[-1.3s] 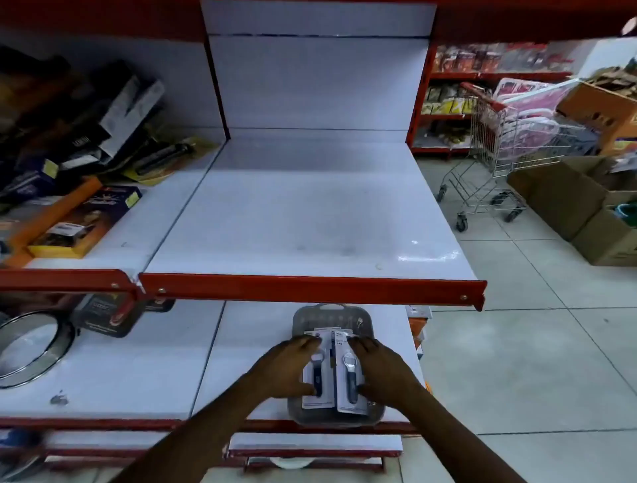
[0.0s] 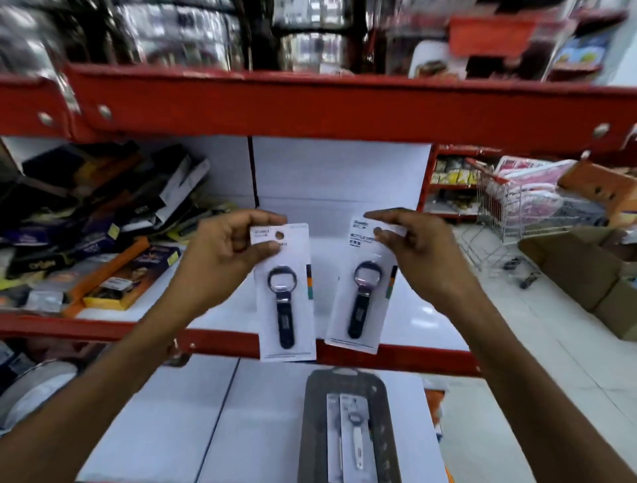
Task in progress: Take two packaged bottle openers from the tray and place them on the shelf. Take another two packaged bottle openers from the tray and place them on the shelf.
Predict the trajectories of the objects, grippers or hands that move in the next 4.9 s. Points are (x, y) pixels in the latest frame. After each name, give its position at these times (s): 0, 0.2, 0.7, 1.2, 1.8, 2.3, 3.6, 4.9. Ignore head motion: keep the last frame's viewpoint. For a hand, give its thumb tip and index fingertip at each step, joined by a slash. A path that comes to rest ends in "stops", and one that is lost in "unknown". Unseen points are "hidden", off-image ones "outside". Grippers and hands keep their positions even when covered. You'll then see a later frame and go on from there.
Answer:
packaged black-handled bottle opener: (284, 295) (286, 274) (289, 304) (295, 308) (300, 305) stops
packaged black-handled bottle opener: (364, 287) (346, 280) (340, 306) (335, 309) stops
packaged white-handled bottle opener: (333, 436) (333, 436) (333, 436) (333, 436) (333, 436) (333, 430) (346, 441) (372, 304)
packaged white-handled bottle opener: (356, 436) (356, 436) (356, 436) (356, 436) (356, 436) (356, 434) (375, 446) (412, 302)
left hand: (277, 250)/(286, 225) (288, 234)/(292, 222) (292, 311)/(297, 273) (297, 324)/(308, 285) (307, 326)/(311, 282) (332, 459)/(335, 403) (345, 439)/(343, 382) (364, 272)/(356, 255)
right hand: (378, 231)/(365, 217) (351, 236)/(335, 231) (337, 304)/(337, 291) (327, 317)/(328, 298) (345, 321)/(344, 293) (361, 458)/(357, 411) (386, 431)/(380, 412) (424, 272)/(422, 270)

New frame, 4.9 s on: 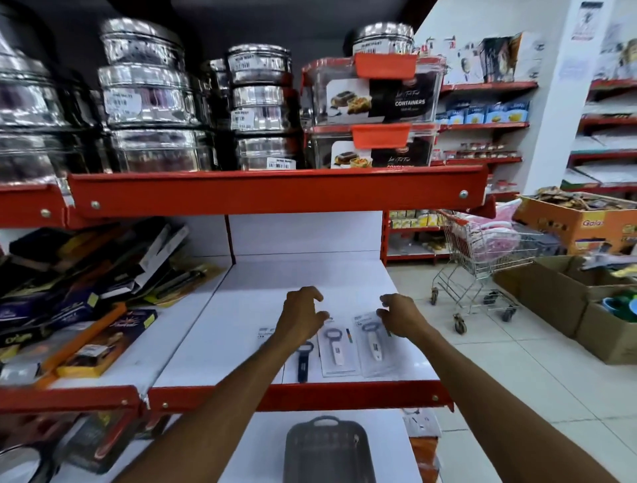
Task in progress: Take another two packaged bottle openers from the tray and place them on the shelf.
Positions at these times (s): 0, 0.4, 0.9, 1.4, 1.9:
packaged white-handled bottle opener: (374, 342) (376, 347) (379, 354) (376, 354) hidden
left hand: (328, 317)/(321, 302) (346, 355)/(337, 324) (349, 370)/(344, 335) (331, 356)/(326, 319) (309, 373)/(313, 335)
right hand: (382, 312)/(381, 310) (372, 338)/(368, 333) (372, 348)/(370, 338) (360, 344)/(361, 327) (330, 354)/(335, 342)

